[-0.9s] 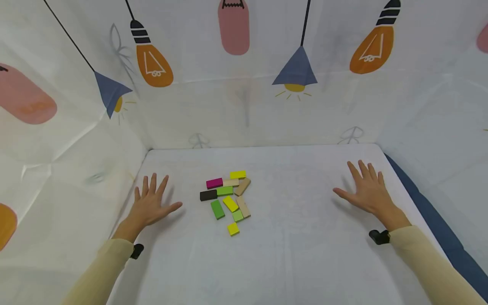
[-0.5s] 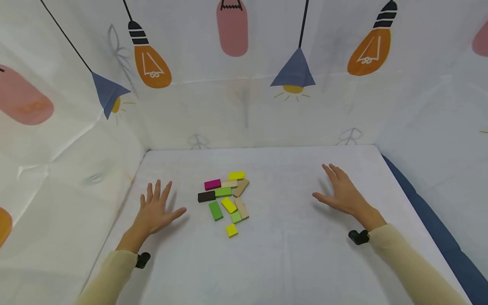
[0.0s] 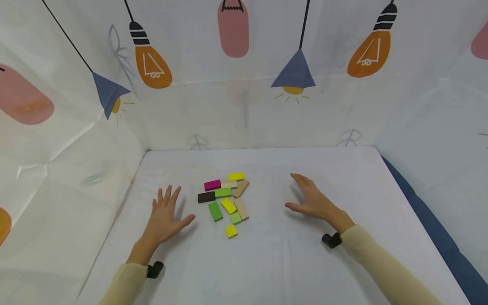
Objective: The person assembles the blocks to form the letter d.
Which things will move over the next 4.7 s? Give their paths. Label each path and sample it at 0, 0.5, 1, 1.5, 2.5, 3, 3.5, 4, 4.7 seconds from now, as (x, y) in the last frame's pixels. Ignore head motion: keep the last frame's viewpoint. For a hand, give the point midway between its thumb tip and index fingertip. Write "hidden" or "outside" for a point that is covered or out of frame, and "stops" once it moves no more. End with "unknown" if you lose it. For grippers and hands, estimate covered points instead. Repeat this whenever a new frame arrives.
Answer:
pale wooden block: (242, 208) (242, 208) (242, 208) (241, 208) (254, 208) (264, 208) (270, 208) (277, 210) (282, 213)
left hand: (185, 204) (184, 206) (181, 211) (189, 211) (208, 198) (218, 192) (228, 189) (237, 191) (247, 191)
right hand: (290, 191) (262, 200) (245, 209) (240, 209) (253, 209) (263, 209) (270, 209) (277, 211) (282, 215)

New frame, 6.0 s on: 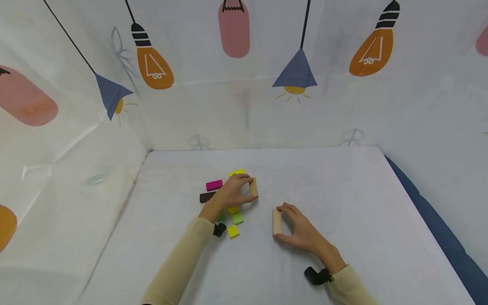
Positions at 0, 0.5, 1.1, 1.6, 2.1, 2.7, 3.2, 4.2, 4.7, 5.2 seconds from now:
tan wooden block: (254, 188) (256, 189) (261, 189) (263, 190) (265, 192) (267, 194) (270, 197) stops
left hand: (256, 191) (258, 192) (263, 192) (265, 193) (268, 194) (268, 194) (271, 197) (270, 198) (256, 192) (237, 182)
right hand: (276, 225) (274, 227) (272, 224) (273, 226) (273, 226) (273, 226) (273, 227) (274, 224) (273, 212) (272, 214)

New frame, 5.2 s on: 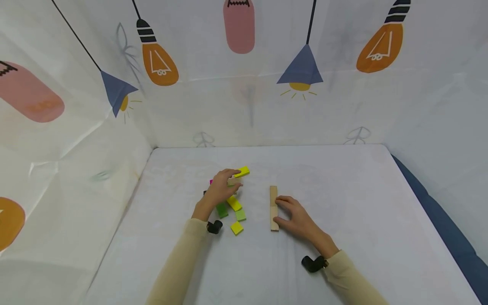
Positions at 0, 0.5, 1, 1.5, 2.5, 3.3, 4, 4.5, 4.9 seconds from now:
cream wooden block: (234, 181) (236, 181) (237, 182) (240, 179) (255, 186) (262, 179) stops
left hand: (241, 180) (239, 182) (241, 183) (245, 180) (259, 188) (268, 181) (269, 181) (262, 176) (260, 178)

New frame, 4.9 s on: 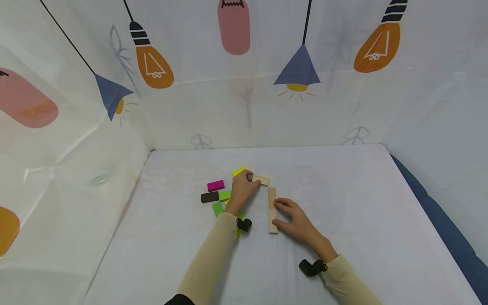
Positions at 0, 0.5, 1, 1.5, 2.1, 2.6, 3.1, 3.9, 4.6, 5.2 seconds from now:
cream wooden block: (261, 180) (262, 179) (267, 177) (272, 179) stops
left hand: (257, 179) (258, 177) (264, 174) (271, 175) (271, 177) (274, 179) (272, 179) (254, 171) (246, 170) (246, 172)

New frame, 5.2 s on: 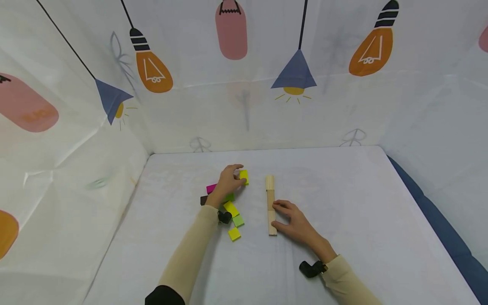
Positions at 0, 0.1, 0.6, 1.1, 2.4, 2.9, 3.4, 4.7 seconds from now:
yellow block: (244, 177) (244, 177) (244, 176) (244, 177) (256, 170) (264, 169) (269, 168) (270, 169)
left hand: (245, 174) (246, 174) (246, 177) (245, 179) (258, 173) (266, 171) (270, 169) (270, 173)

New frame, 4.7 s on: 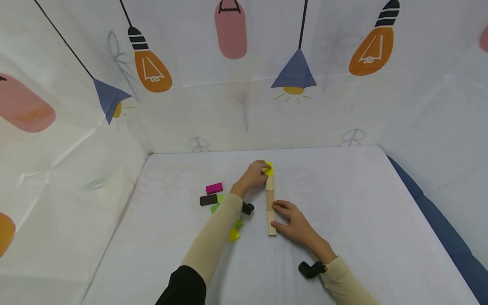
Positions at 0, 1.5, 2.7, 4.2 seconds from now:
magenta block: (214, 188) (214, 188) (215, 187) (222, 181)
left hand: (270, 173) (248, 187) (217, 186) (223, 182)

